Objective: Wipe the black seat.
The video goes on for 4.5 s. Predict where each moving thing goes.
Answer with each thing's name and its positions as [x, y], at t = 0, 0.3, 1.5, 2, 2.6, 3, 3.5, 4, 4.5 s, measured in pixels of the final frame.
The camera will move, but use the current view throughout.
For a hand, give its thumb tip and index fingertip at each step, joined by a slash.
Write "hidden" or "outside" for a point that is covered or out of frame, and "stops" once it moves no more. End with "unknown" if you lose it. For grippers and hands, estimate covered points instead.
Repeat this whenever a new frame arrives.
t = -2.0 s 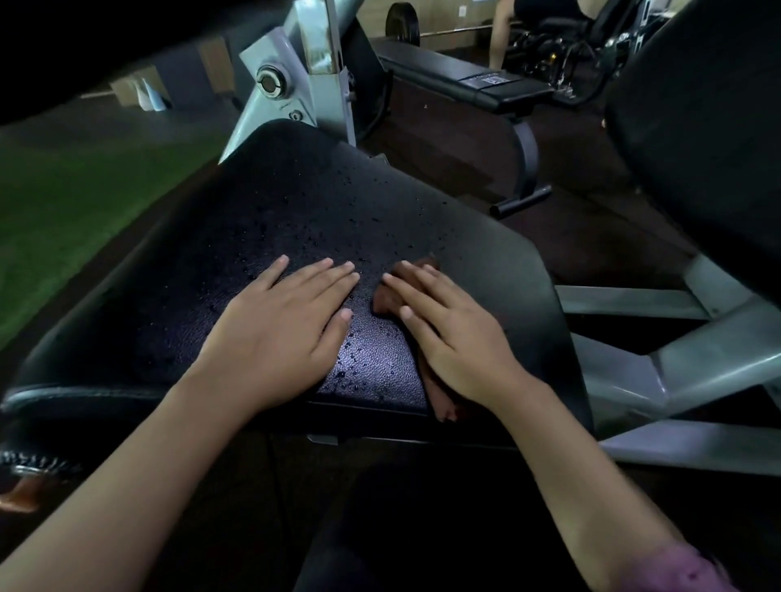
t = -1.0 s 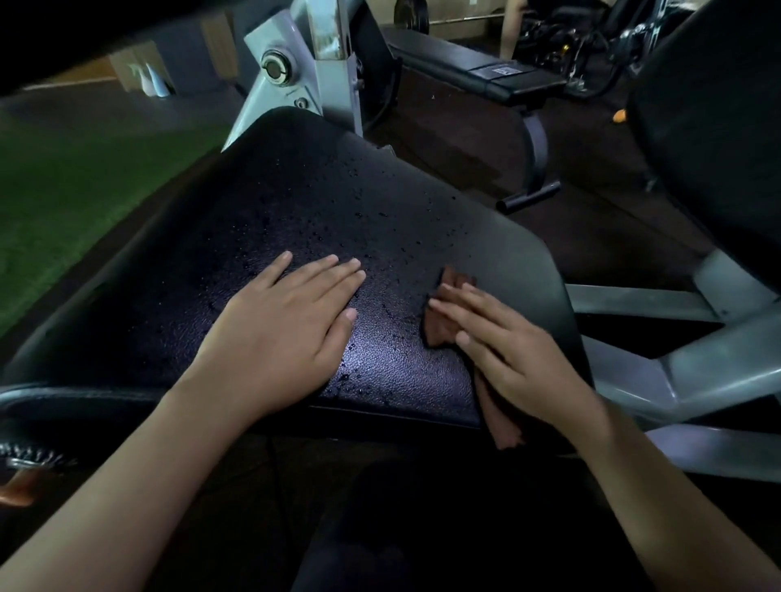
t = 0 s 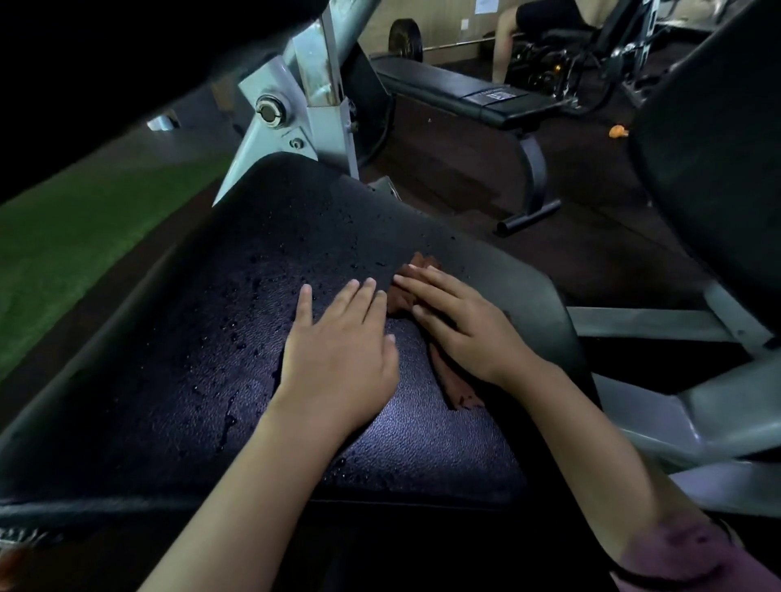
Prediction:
brown cleaning cloth: [430, 327] [427, 310] [447, 244] [415, 228] [433, 240] [355, 275] [356, 335] [347, 349] [328, 312]
left hand: [391, 322]/[383, 271] [392, 314]/[374, 259] [398, 315]/[375, 259] [399, 315]/[375, 260] [391, 309]/[381, 249] [303, 278]/[310, 241] [277, 294]/[288, 255] [278, 290]/[290, 247] [269, 288]/[287, 241]
right hand: [417, 308]/[399, 274] [406, 304]/[385, 268] [443, 227]/[433, 212] [406, 213]/[393, 197] [432, 233]/[423, 206] [346, 263]/[328, 234] [348, 337]/[318, 309] [340, 350]/[308, 320] [312, 313]/[293, 284]

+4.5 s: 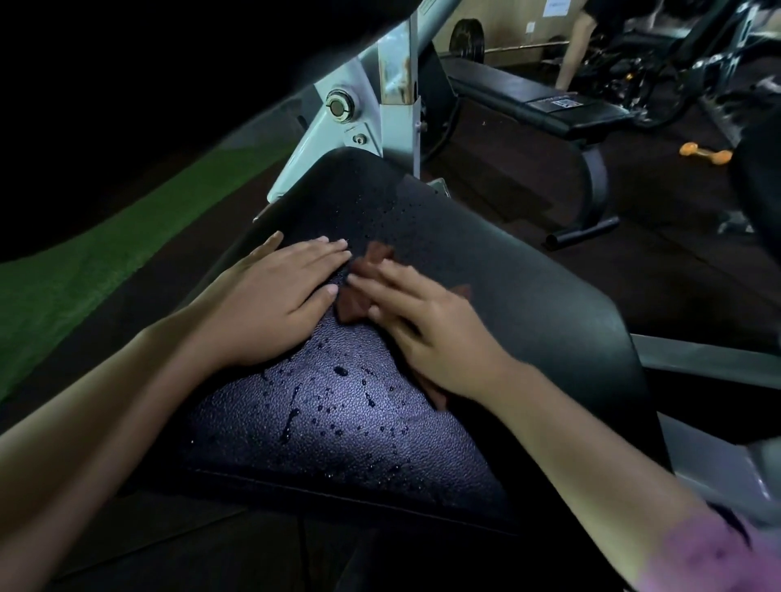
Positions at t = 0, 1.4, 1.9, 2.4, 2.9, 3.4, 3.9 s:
brown cleaning cloth: [388, 311] [278, 428] [304, 359] [339, 339] [351, 357] [269, 400] [194, 407]
left hand: [339, 282]/[355, 236] [210, 351]/[250, 303] [207, 343]/[241, 297] [203, 342]/[239, 300] [197, 339]/[229, 297] [126, 361]/[160, 330] [97, 370]/[141, 334]
right hand: [374, 311]/[355, 279] [246, 435]/[220, 383] [277, 366]/[263, 320] [318, 337]/[300, 303] [337, 353]/[312, 318] [265, 393]/[228, 350] [143, 396]/[111, 351]

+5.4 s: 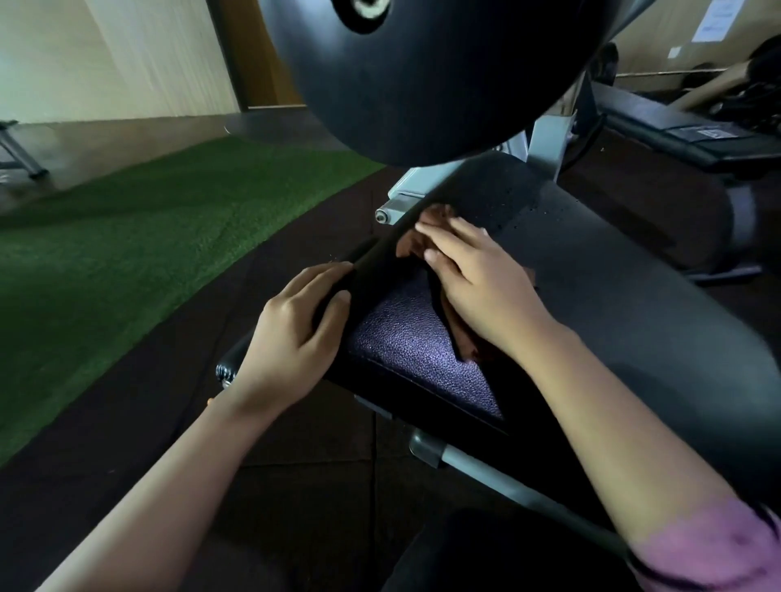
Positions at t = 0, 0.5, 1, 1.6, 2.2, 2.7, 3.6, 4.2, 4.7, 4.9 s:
brown cleaning cloth: [442, 271] [487, 244] [483, 247] [484, 238] [493, 234] [523, 231] [516, 202] [520, 208] [548, 217] [521, 202]
left hand: [345, 289]/[354, 268] [437, 246]/[435, 212] [451, 229]/[443, 194] [453, 228]/[436, 192] [455, 228]/[451, 191] [458, 234]/[451, 196] [511, 195]/[488, 173] stops
right hand: [429, 251]/[417, 222] [483, 223]/[470, 196] [453, 211]/[437, 191] [461, 205]/[454, 187] [473, 210]/[468, 187] [509, 209]/[504, 185] [499, 165]/[486, 153] [503, 177]/[495, 161] [538, 188]/[533, 168] [506, 168]/[495, 152]

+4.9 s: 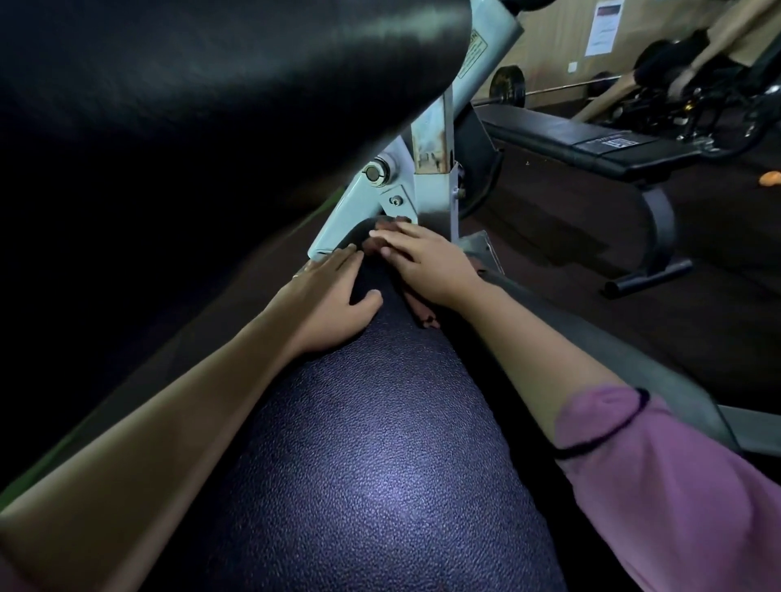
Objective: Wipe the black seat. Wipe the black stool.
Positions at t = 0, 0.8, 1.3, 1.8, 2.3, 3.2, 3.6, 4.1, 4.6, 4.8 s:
brown cleaning cloth: [412, 278] [499, 317] [638, 478] [678, 522] outside hidden hidden hidden hidden hidden
left hand: [383, 289]/[362, 248] [404, 298]/[391, 273] [545, 404]/[532, 356] [650, 428]/[632, 356] outside/[717, 238] unknown
right hand: [385, 245]/[372, 225] [495, 267]/[485, 265] [676, 405]/[654, 371] [724, 428]/[708, 379] outside unknown

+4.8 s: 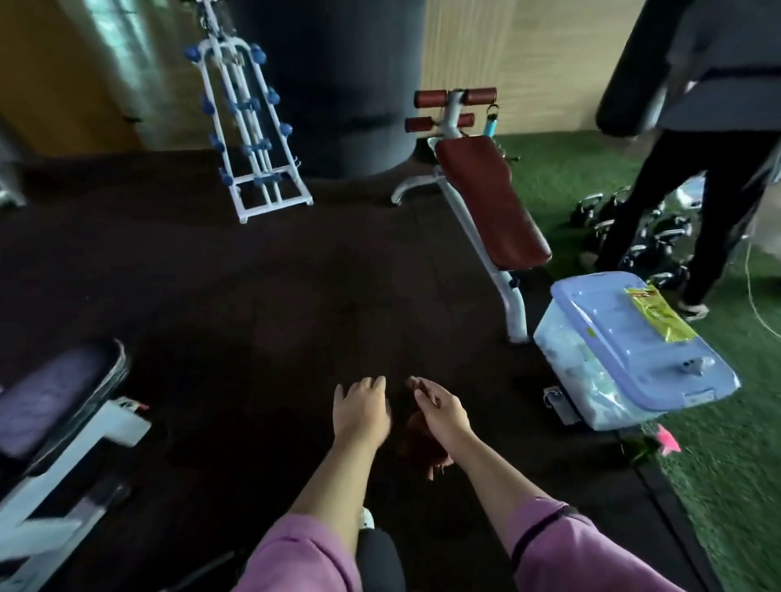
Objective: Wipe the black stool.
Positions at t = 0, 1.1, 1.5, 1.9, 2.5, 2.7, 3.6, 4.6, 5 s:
brown cleaning cloth: [425, 439] [240, 221] [137, 214] [58, 228] [52, 273] [61, 309] [65, 364] [71, 350] [67, 359]
left hand: [384, 395]/[380, 371] [208, 219]/[199, 215] [95, 208]/[87, 211] [25, 230]/[16, 239] [31, 284]/[14, 301] [49, 318]/[32, 335] [89, 363]/[73, 382] stops
right hand: [416, 390]/[415, 378] [222, 200]/[219, 201] [109, 197]/[106, 200] [27, 222]/[20, 228] [19, 279]/[12, 290] [36, 315]/[28, 327] [57, 366]/[41, 379] [70, 348]/[57, 360] [81, 358]/[69, 372]

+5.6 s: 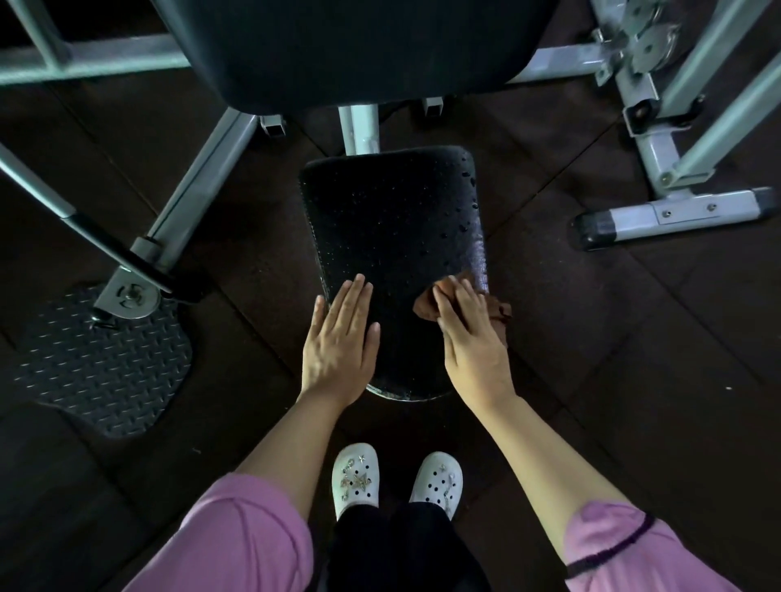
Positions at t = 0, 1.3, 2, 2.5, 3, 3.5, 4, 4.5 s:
brown cleaning cloth: [459, 311] [419, 310] [416, 358] [392, 353] [390, 351] [436, 335] [448, 280] [433, 224]
left hand: [374, 322]/[362, 284] [354, 314]/[354, 275] [346, 311]/[355, 284] [339, 312]/[351, 277] [333, 306]/[348, 275] [354, 310]/[355, 271] [413, 262]/[413, 220] [411, 261]/[400, 218]
right hand: [445, 324]/[441, 288] [390, 313]/[380, 276] [410, 366]/[391, 339] [363, 364]/[359, 332] [359, 354]/[354, 322] [431, 320]/[420, 290] [433, 258]/[435, 224] [421, 199]/[413, 171]

